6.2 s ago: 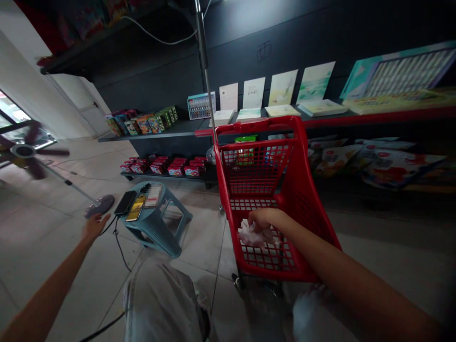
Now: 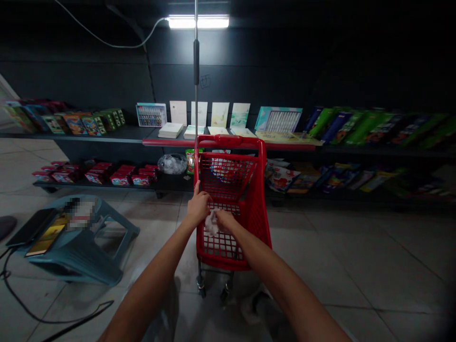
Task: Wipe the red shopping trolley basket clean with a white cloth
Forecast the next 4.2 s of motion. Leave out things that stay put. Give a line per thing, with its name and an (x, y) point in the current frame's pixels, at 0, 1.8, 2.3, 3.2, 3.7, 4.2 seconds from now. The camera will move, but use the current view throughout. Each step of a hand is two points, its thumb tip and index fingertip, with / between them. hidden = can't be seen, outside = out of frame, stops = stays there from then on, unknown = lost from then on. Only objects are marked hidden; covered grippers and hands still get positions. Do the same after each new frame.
red shopping trolley: (230, 206) (224, 208) (224, 207) (221, 206) (217, 201) hidden
white cloth: (212, 222) (214, 227) (211, 233) (204, 249) (208, 245) (209, 246)
left hand: (204, 204)/(214, 203) (196, 206)/(205, 203) (196, 207)/(205, 203) (196, 205)/(204, 203) (192, 203)/(201, 198) unknown

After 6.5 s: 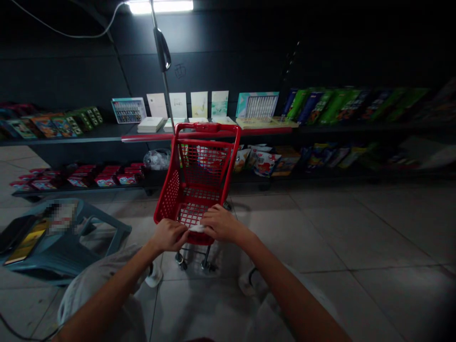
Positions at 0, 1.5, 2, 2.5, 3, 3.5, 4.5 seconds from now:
red shopping trolley: (199, 186) (218, 188) (224, 186) (222, 183) (228, 180) (230, 177) (225, 175)
white cloth: (197, 228) (240, 178) (241, 179) (250, 173) (223, 183) (215, 182) (199, 183)
left hand: (188, 232)/(183, 237) (167, 194)/(162, 200) (184, 187)/(185, 193) (210, 207)/(203, 208) (207, 197)/(201, 199) (205, 193)/(199, 195) (195, 191)/(190, 193)
right hand: (203, 228)/(204, 229) (250, 179)/(245, 174) (252, 180)/(246, 172) (265, 177)/(256, 166) (228, 184)/(224, 179) (217, 185)/(215, 180) (201, 190)/(196, 183)

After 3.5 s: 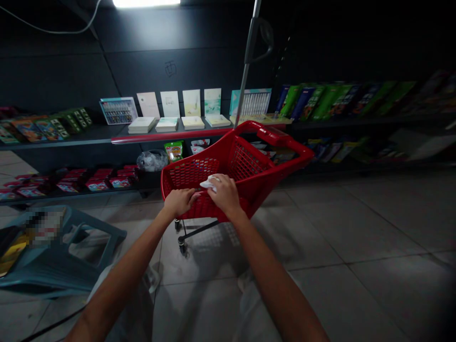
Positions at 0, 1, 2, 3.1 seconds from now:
red shopping trolley: (224, 178) (220, 175) (218, 176) (214, 171)
white cloth: (209, 183) (192, 184) (189, 195) (223, 189)
left hand: (199, 195)/(193, 197) (189, 193)/(184, 195) (184, 190)/(184, 197) (182, 187)/(181, 190)
right hand: (211, 186)/(209, 181) (195, 192)/(189, 185) (184, 204)/(185, 196) (217, 190)/(221, 186)

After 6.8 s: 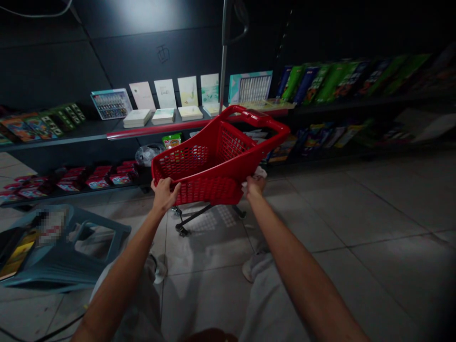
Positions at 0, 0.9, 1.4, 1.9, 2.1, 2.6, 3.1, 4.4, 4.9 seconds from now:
red shopping trolley: (212, 163) (210, 164) (210, 163) (208, 164) (206, 167) (203, 173) (202, 175) (198, 177) (189, 177)
white cloth: hidden hidden (229, 167) (210, 166) (222, 161) (231, 159) (244, 154) (227, 165) (188, 190)
left hand: (178, 184)/(175, 187) (178, 185)/(175, 188) (180, 187)/(176, 189) (176, 187)/(172, 190) (172, 188)/(169, 192) (162, 191)/(159, 196) (156, 190)/(154, 197) (184, 199)/(182, 183) (208, 216)/(202, 195)

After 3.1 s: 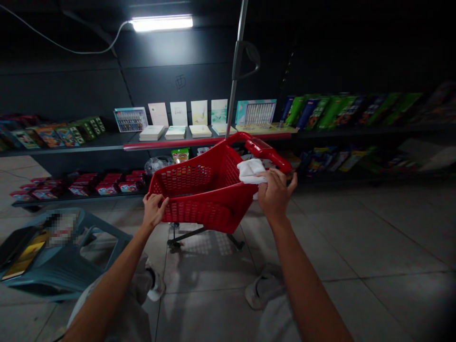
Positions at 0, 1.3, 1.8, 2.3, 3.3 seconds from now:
red shopping trolley: (212, 188) (209, 190) (200, 189) (195, 191) (192, 191)
white cloth: (252, 172) (237, 182) (201, 201) (215, 200) (250, 164)
left hand: (168, 199)/(164, 205) (194, 210)/(193, 195) (214, 229)/(210, 208) unknown
right hand: (265, 184)/(257, 177) (240, 189)/(242, 186) (211, 215)/(206, 208) (230, 206)/(222, 200) (252, 165)/(248, 159)

